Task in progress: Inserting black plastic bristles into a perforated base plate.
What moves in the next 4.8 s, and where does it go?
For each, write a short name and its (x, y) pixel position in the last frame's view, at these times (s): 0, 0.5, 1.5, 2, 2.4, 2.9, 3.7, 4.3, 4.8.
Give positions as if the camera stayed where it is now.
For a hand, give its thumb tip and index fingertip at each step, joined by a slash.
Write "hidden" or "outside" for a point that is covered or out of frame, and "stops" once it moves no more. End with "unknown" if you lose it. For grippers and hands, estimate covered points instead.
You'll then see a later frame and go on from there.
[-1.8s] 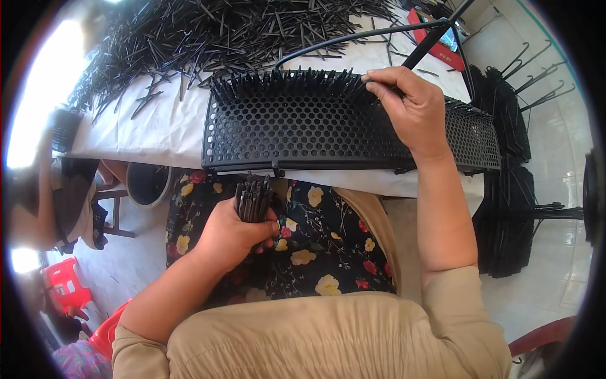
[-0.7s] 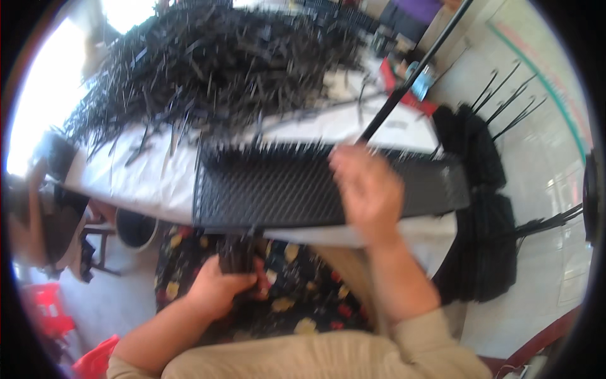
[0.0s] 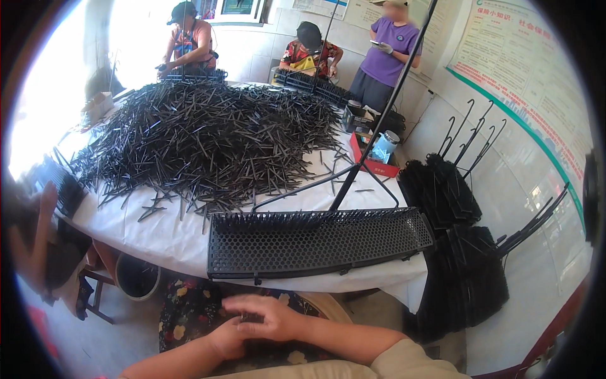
bundle of black plastic bristles: (251, 320) (246, 315) (235, 305) (236, 300) (238, 299) (238, 303) (236, 301) (224, 297) (218, 300)
black plastic bristle: hidden hidden (255, 297) (265, 292) (319, 219) hidden hidden hidden hidden
left hand: (265, 337)/(272, 323) (273, 355)/(276, 338) (254, 321)/(255, 309) (254, 314)/(255, 301) (252, 313)/(252, 308) (251, 320)/(250, 315) (248, 317)/(248, 310) (244, 314)/(244, 306) (234, 315)/(236, 306)
right hand: (242, 324)/(229, 298) (241, 327)/(236, 321) (258, 303)/(255, 287) (263, 298)/(259, 285) (318, 219)/(332, 212) (300, 222)/(303, 218) (309, 224)/(310, 221) (242, 298)/(238, 281) (230, 293)/(226, 279)

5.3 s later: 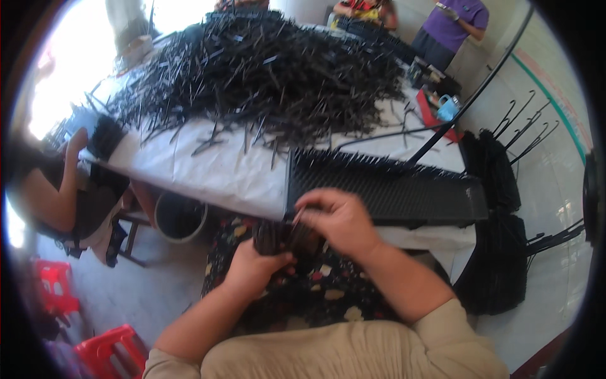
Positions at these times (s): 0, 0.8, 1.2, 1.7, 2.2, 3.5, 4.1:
few black plastic bristles: (296, 223) (315, 157) (308, 161) (299, 153) hidden hidden hidden
right hand: (305, 208)/(301, 200) (332, 154)/(331, 145) (323, 155)/(323, 148) (304, 150)/(302, 142) (302, 157)/(297, 143) (361, 159)/(362, 151) (356, 162)/(357, 157)

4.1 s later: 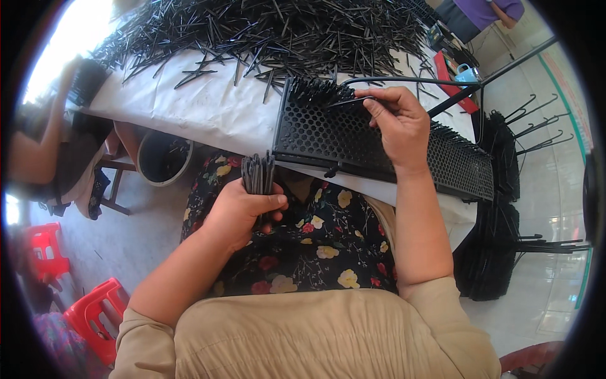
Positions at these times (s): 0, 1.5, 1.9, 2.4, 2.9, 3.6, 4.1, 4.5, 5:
bundle of black plastic bristles: (259, 177) (270, 191) (269, 185) (272, 186) (272, 186) (269, 188) (274, 189) (276, 190) (279, 192)
black plastic bristle: hidden (298, 186) (363, 105) (349, 91) hidden hidden hidden hidden hidden
few black plastic bristles: hidden hidden hidden hidden (310, 184) (341, 144) (370, 109) (361, 100) hidden
left hand: (282, 197)/(278, 191) (295, 207)/(290, 201) (291, 206)/(291, 190) (289, 203)/(294, 192) (293, 204)/(299, 193) (292, 206)/(292, 199) (292, 208)/(291, 204) unknown
right hand: (366, 100)/(368, 94) (296, 182)/(294, 161) (382, 100)/(387, 93) (359, 90)/(362, 80) (323, 160)/(325, 137) (367, 129)/(373, 120) (382, 109)/(386, 103) (369, 102)/(369, 93) (316, 183)/(315, 157)

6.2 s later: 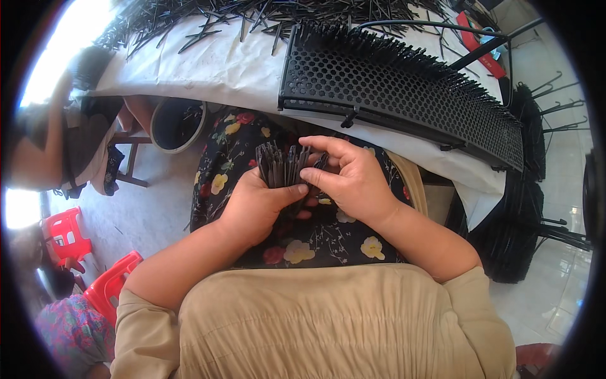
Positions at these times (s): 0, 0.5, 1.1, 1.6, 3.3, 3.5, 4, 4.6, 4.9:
bundle of black plastic bristles: (281, 168) (282, 164) (285, 162) (282, 158) (281, 163) (284, 159) (273, 159) stops
small bunch of black plastic bristles: (320, 164) (317, 157) (324, 155) (319, 152) (320, 169) (320, 159) (427, 61) (425, 61) (427, 65)
left hand: (307, 190)/(311, 172) (308, 186)/(310, 172) (307, 183)/(308, 168) (305, 176)/(303, 163) (304, 178)/(300, 171) (303, 179)/(302, 172) (293, 173)/(292, 173) (293, 173)/(290, 171) (290, 173)/(289, 168)
right hand: (306, 178)/(302, 144) (306, 171)/(302, 139) (310, 161)/(306, 136) (311, 158)/(308, 143) (313, 158)/(308, 142) (314, 159)/(308, 145) (445, 59)/(447, 46) (436, 63)/(439, 51) (439, 67)/(441, 55)

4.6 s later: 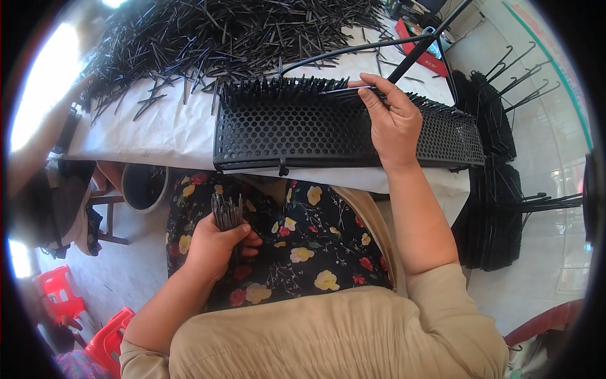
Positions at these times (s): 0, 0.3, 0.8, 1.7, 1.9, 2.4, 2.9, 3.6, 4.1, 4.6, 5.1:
small bunch of black plastic bristles: (348, 91) (353, 94) (348, 95) (346, 96) (337, 99) (332, 90) hidden hidden hidden hidden hidden
right hand: (360, 90)/(361, 76) (365, 92)/(365, 80) (364, 94)/(364, 84) (360, 93)/(358, 84) (353, 94)/(349, 84) (344, 94)/(339, 84) (328, 97)/(321, 80) (340, 96)/(335, 78) (338, 85)/(331, 71) (335, 91)/(327, 75) (343, 101)/(348, 97)

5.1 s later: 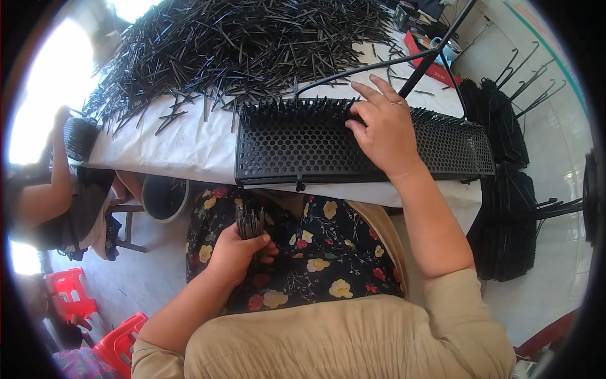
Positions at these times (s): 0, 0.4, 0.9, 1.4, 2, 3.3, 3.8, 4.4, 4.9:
bundle of black plastic bristles: (250, 224) (248, 223) (253, 223) (251, 224) (255, 233) (296, 192) (292, 188) (291, 192) (293, 183)
few black plastic bristles: hidden hidden hidden hidden hidden (329, 183) (389, 110) (368, 115) (371, 102)
left hand: (267, 236)/(264, 233) (265, 234)/(265, 232) (267, 236)/(268, 234) (268, 238)/(267, 236) (268, 251)/(268, 246) (317, 203)/(321, 198) (310, 201)/(313, 199) (308, 202)/(312, 200) (310, 195)/(314, 194)
right hand: (354, 119)/(359, 115) (360, 105)/(366, 98) (375, 112)/(378, 108) (372, 106)/(373, 102) (372, 114)/(374, 108) (335, 167)/(335, 144) (398, 105)/(405, 99) (377, 113)/(379, 108) (378, 102)/(379, 95)

